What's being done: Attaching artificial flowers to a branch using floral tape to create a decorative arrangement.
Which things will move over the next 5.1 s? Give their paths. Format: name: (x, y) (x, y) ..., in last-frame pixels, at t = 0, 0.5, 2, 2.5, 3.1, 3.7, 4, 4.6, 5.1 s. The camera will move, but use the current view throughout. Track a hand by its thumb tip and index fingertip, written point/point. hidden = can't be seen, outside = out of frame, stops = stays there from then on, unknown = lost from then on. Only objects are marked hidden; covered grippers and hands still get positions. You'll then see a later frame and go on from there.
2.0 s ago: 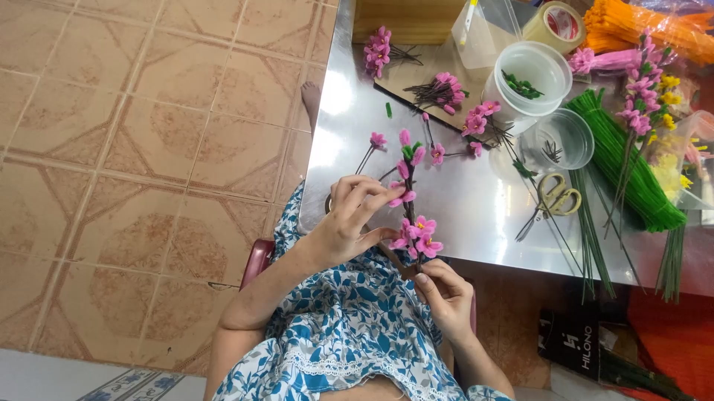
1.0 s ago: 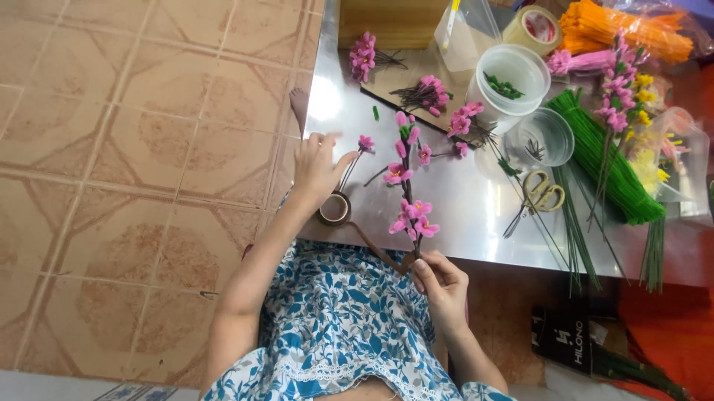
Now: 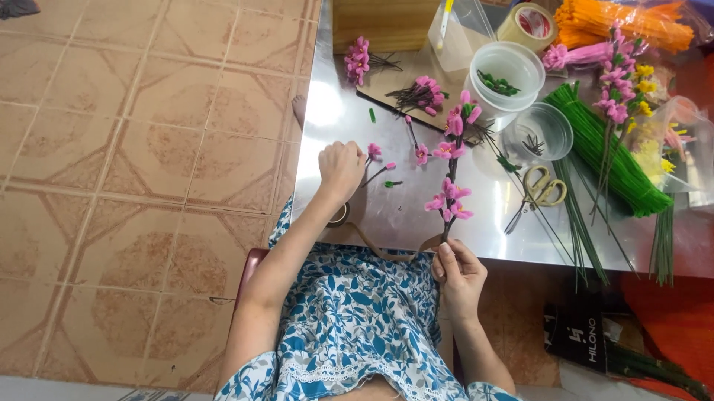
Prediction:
pink blossom branch: (452, 173) (449, 173) (375, 182) (373, 186) (371, 190) (366, 189) (349, 193) (359, 167) (353, 168)
brown floral tape strip: (390, 256) (399, 256) (364, 239) (366, 243) hidden hidden hidden (368, 224) (370, 227)
small green pipe-cleaner leaf: (392, 184) (395, 185) (381, 244) (385, 249) (388, 252) (385, 236) (384, 229) (385, 210) (383, 212)
left hand: (363, 156)/(358, 157) (393, 186)/(387, 184) (388, 253)/(381, 247) (387, 258)/(385, 245) (391, 258)/(392, 244) (386, 243)/(384, 238) (386, 234)/(380, 236) (387, 228)/(381, 224) (379, 221)/(380, 222)
right hand: (445, 247)/(443, 236) (445, 246)/(442, 237) (387, 260)/(390, 249) (383, 263)/(391, 253) (385, 262)/(393, 257) (392, 243)/(390, 249) (382, 235)/(385, 236) (390, 229)/(391, 229) (381, 239)/(387, 225)

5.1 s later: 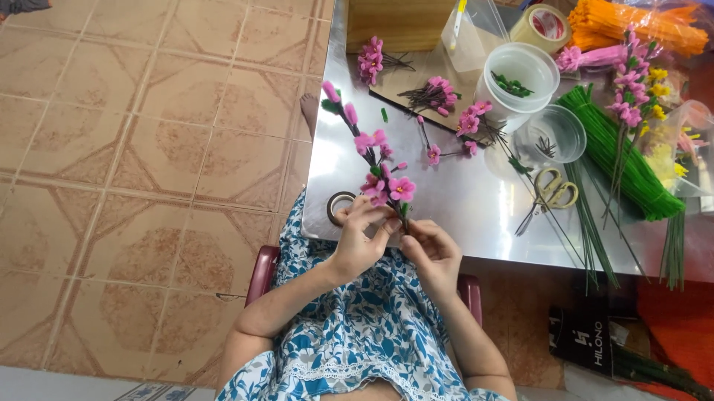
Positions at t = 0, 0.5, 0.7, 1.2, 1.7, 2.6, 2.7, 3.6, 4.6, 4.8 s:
pink blossom branch: (375, 165) (383, 174) (390, 187) (439, 169) (433, 147) (433, 170) (442, 173) (437, 159) (444, 154) (461, 146)
brown floral tape strip: (390, 224) (387, 222) (386, 222) (383, 220) (399, 226) (421, 236) (425, 234) hidden (399, 245) (409, 243)
small green pipe-cleaner leaf: (404, 209) (410, 212) (426, 228) (453, 218) (450, 214) (445, 209) (450, 208) hidden (452, 210) (463, 204)
small dark brown bud piece: hidden hidden hidden hidden hidden hidden hidden hidden (598, 153) (504, 162)
left hand: (399, 219)/(401, 219) (413, 227)/(408, 228) (428, 234)/(426, 228) (454, 228)/(451, 224) (482, 199)/(484, 163) (531, 76)/(528, 79) (546, 80)/(547, 69) (558, 148)/(556, 151) (587, 165)/(602, 160) (503, 175)/(507, 162)
right hand: (401, 237)/(407, 222) (417, 231)/(416, 224) (421, 242)/(427, 232) (448, 234)/(447, 228) (440, 222)/(434, 222) (444, 222)/(441, 221) (448, 221)/(441, 227) (450, 225)/(439, 220) (451, 224)/(443, 224) (461, 218)/(455, 220)

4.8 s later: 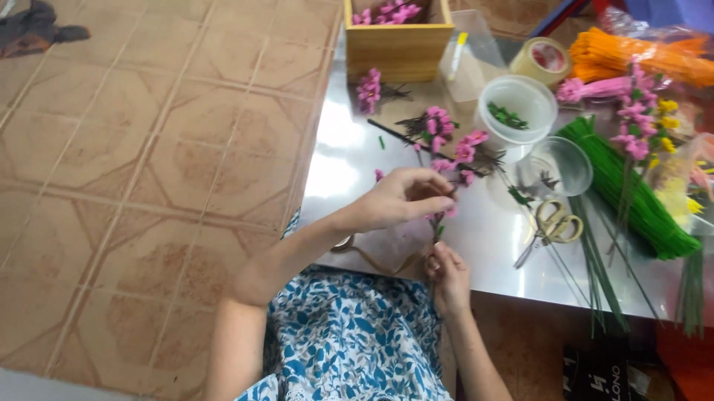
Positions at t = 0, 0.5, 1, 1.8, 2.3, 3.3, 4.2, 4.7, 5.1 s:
pink blossom branch: (437, 173) (410, 169) (368, 183) (348, 197) (386, 185) (369, 187) (366, 187) (353, 191) (352, 181)
brown floral tape strip: (385, 268) (375, 256) (364, 242) (351, 250) (364, 265) hidden hidden hidden hidden
small green pipe-cleaner leaf: (440, 231) (421, 223) (388, 242) (380, 246) (402, 241) (392, 242) (393, 236) (382, 241) (383, 238)
small dark brown bud piece: (455, 190) (387, 229) (379, 242) hidden hidden hidden hidden hidden hidden
left hand: (454, 204)/(460, 191) (393, 240)/(391, 229) (382, 252)/(374, 250) (377, 258)/(377, 239) (387, 277)/(383, 244) (383, 257)/(385, 242) (383, 255)/(383, 243) (375, 252)/(381, 241) (376, 250)/(379, 243)
right hand: (438, 245)/(432, 246) (415, 242)/(414, 229) (385, 258)/(382, 245) (376, 261)/(378, 255) (399, 257)/(402, 250) (389, 263)/(391, 249) (384, 255)/(394, 247) (382, 261)/(383, 247) (386, 255)/(387, 244)

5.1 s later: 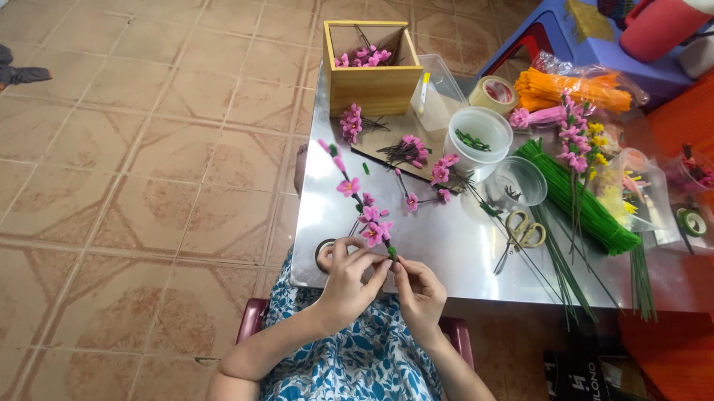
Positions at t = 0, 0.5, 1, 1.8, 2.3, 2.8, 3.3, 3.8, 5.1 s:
pink blossom branch: (359, 202) (366, 206) (355, 209) (365, 189) (360, 193) (342, 202) (403, 194) (412, 192) (360, 190)
small green pipe-cleaner leaf: (392, 253) (397, 259) (383, 261) (379, 239) (387, 234) (377, 241) (392, 248) (394, 241) (374, 242)
left hand: (387, 264)/(388, 258) (395, 271)/(397, 257) (393, 268)/(392, 252) (393, 256)/(388, 253) (391, 253)/(387, 251) (384, 252)/(382, 249) (392, 261)/(387, 266) (393, 263)/(387, 266) (371, 258)/(378, 261)
right hand: (396, 268)/(396, 259) (401, 277)/(402, 265) (391, 276)/(398, 268) (392, 253)/(391, 251) (392, 259)/(393, 258) (383, 266)/(386, 254) (388, 257)/(384, 261) (387, 253)/(390, 253) (386, 265)/(385, 260)

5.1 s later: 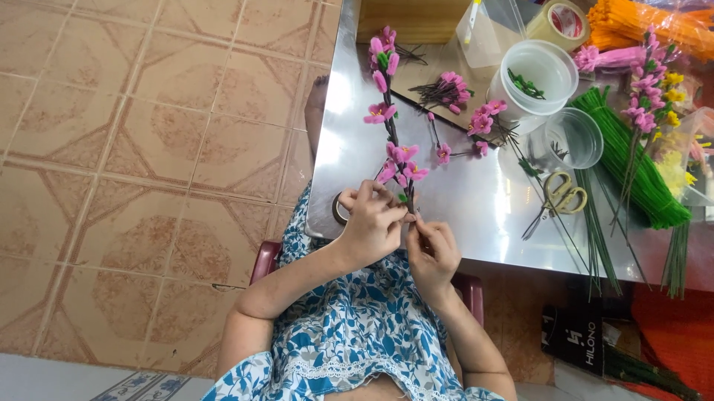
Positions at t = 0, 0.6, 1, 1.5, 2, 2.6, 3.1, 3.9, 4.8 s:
pink blossom branch: (393, 136) (396, 141) (436, 125) (437, 135) (418, 145) (426, 148) (413, 140) (375, 158) (379, 139)
brown floral tape strip: hidden hidden (396, 225) (414, 221) hidden hidden hidden hidden hidden
small green pipe-cleaner leaf: (403, 197) (410, 201) (433, 185) (431, 196) hidden hidden hidden hidden hidden
pink flower on wire stem: hidden hidden (394, 150) (404, 194) (412, 220) (414, 223) (413, 216) (415, 198) (405, 204)
left hand: (397, 213)/(404, 217) (421, 216)/(411, 222) (396, 164)/(386, 157) (399, 212)/(400, 201) (425, 231)/(409, 233) (434, 234)/(414, 227) (415, 221)/(407, 224) (414, 218)/(415, 220) (410, 214)/(405, 213)
right hand: (414, 223)/(413, 218) (418, 225)/(421, 212) (440, 215)/(440, 205) (439, 226)/(444, 216) (422, 237)/(424, 227) (422, 236)/(420, 230) (426, 229)/(426, 224) (412, 234)/(412, 227) (416, 230)/(419, 217)

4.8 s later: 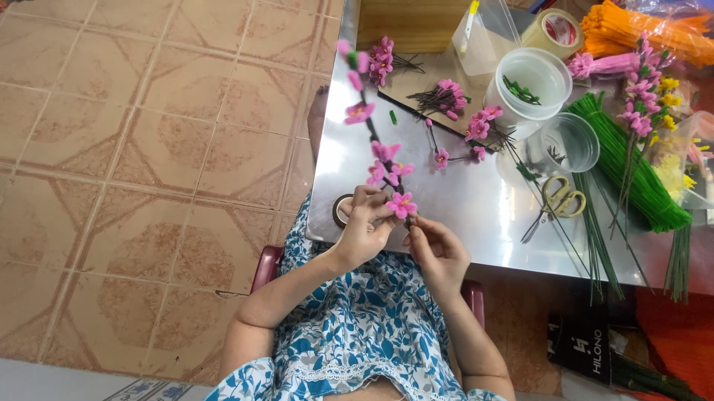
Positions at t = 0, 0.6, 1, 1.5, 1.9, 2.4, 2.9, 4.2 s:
pink blossom branch: (376, 143) (382, 146) (400, 142) (411, 141) (407, 151) (395, 147) (379, 149) (388, 134)
pink flower on wire stem: (402, 205) (402, 217) (397, 209) (403, 202) (401, 207) (403, 195) hidden (404, 188)
left hand: (407, 216)/(403, 215) (414, 223)/(404, 231) (408, 213)/(400, 224) (412, 213)/(400, 210) (409, 213)/(401, 212) (418, 220)/(412, 215) (413, 212)/(410, 207) (415, 213)/(407, 205)
right hand: (414, 231)/(416, 218) (414, 230)/(414, 229) (408, 226)/(410, 224) (413, 224)/(410, 219) (410, 228)/(409, 225) (420, 217)/(420, 213) (408, 226)/(416, 208) (419, 214)/(418, 214)

